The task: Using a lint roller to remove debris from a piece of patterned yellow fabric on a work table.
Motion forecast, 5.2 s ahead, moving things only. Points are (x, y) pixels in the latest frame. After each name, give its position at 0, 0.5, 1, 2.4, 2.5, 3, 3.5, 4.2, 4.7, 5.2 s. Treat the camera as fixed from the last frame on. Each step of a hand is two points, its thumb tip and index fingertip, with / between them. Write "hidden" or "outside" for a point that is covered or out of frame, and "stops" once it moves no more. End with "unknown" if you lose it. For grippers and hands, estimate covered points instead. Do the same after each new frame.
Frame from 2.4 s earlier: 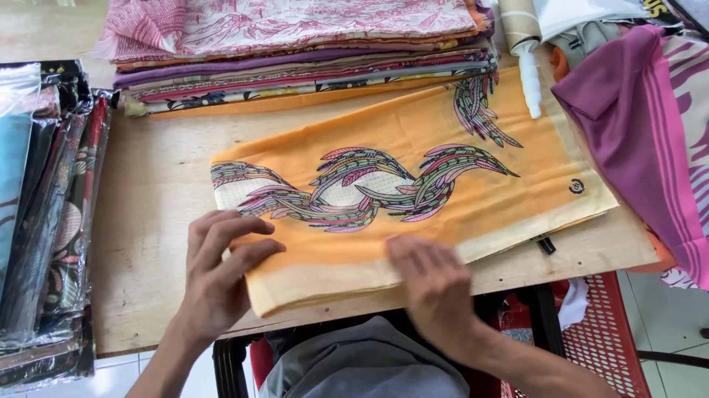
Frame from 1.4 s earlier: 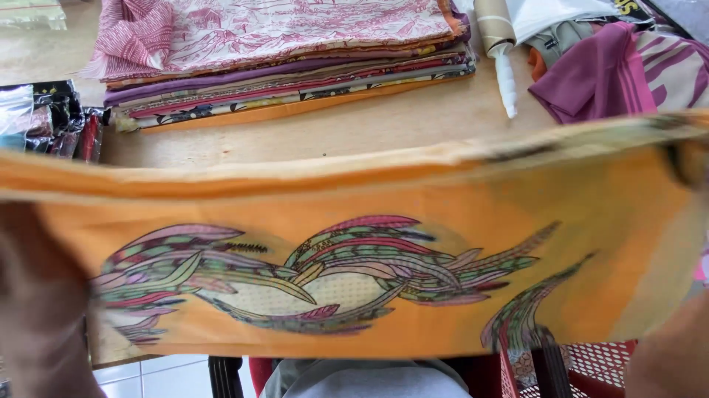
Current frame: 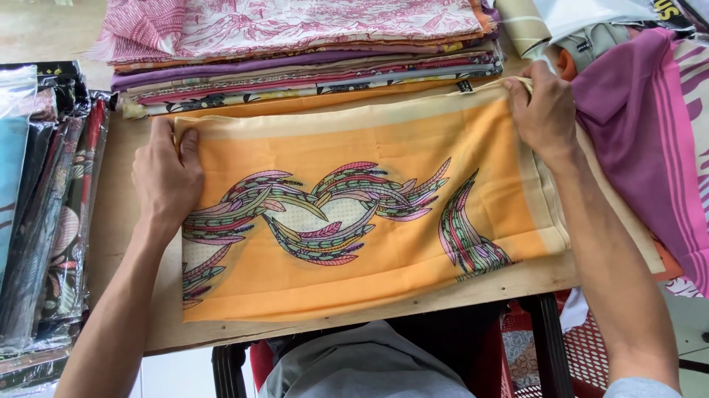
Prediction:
lint roller with white handle: (532, 42) (532, 42) (532, 42) (532, 42) (532, 42) (532, 42) (537, 50) (386, 157) (369, 172) (528, 137)
left hand: (194, 129)/(179, 143) (261, 174)/(241, 141) (326, 232)/(313, 176) (263, 186)/(244, 136) (257, 183)/(229, 137) (288, 263)/(283, 204) (350, 227)/(360, 179) (320, 177)/(310, 123) (319, 186)/(310, 127) (315, 181)/(305, 123)
right hand: (505, 78)/(523, 81) (434, 138)/(461, 97) (439, 208)/(446, 159) (449, 139)/(458, 100) (467, 133)/(482, 100) (460, 209)/(472, 163) (543, 72)/(556, 69) (389, 188)/(412, 194) (368, 198)/(393, 217) (516, 154)/(538, 185)

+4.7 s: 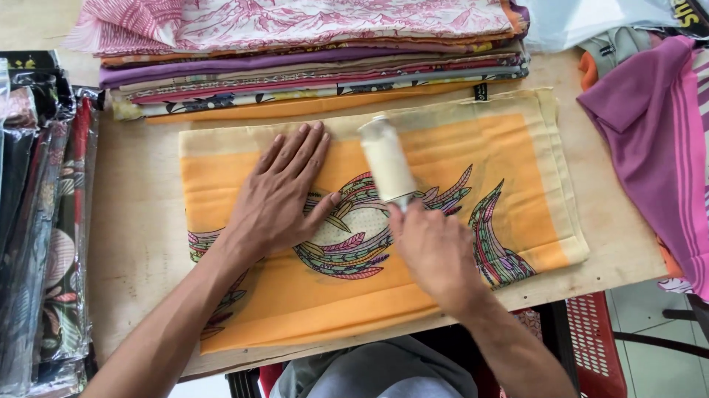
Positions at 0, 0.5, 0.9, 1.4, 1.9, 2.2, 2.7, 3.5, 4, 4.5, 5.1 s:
lint roller with white handle: (395, 186) (556, 150) (387, 199) (520, 150) (469, 179) (541, 160) (506, 177) (513, 206) (425, 288) (584, 226) (512, 274)
left hand: (340, 199)/(330, 135) (339, 196)/(327, 132) (348, 204)/(336, 142) (347, 207)/(337, 143) (364, 231)/(347, 151) (364, 232)/(345, 154) (370, 244)/(358, 161) (382, 259)/(374, 172) (390, 294)/(388, 196) (391, 299)/(391, 200) (392, 301)/(394, 198)
right hand: (390, 209)/(413, 228) (538, 163)/(556, 194) (385, 216)/(412, 231) (501, 170)/(525, 197) (459, 204)/(485, 227) (519, 182)/(540, 209) (493, 203)/(516, 233) (502, 232)/(524, 255) (431, 309)/(455, 305) (564, 246)/(582, 274) (502, 302)/(522, 313)

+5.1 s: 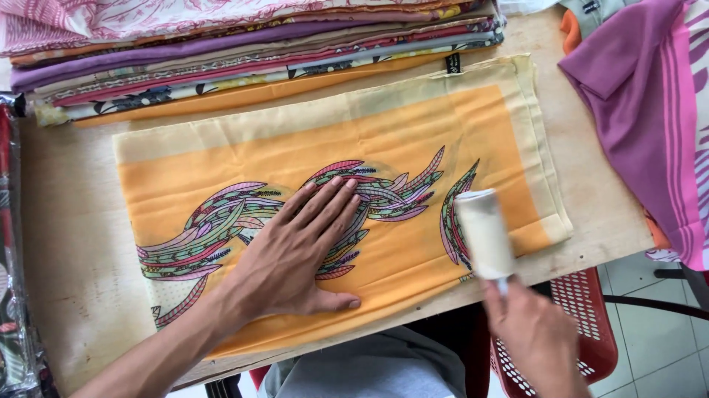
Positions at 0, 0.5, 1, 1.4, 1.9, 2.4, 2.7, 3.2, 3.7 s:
lint roller with white handle: (493, 263) (404, 300) (554, 216) (420, 293) (555, 222) (220, 218) (213, 243) (230, 342) (231, 293)
left hand: (365, 304)/(359, 196) (366, 307)/(354, 194) (365, 310)/(350, 193) (367, 310)/(351, 192) (354, 283)/(346, 190) (162, 137)/(119, 121) (157, 131)/(120, 124) stops
right hand: (487, 289)/(508, 297) (413, 324)/(441, 321) (540, 239)/(559, 263) (428, 316)/(451, 316) (533, 244)/(554, 266) (253, 228)/(261, 209) (240, 252)/(255, 238) (256, 343)/(271, 323) (258, 300)/(265, 277)

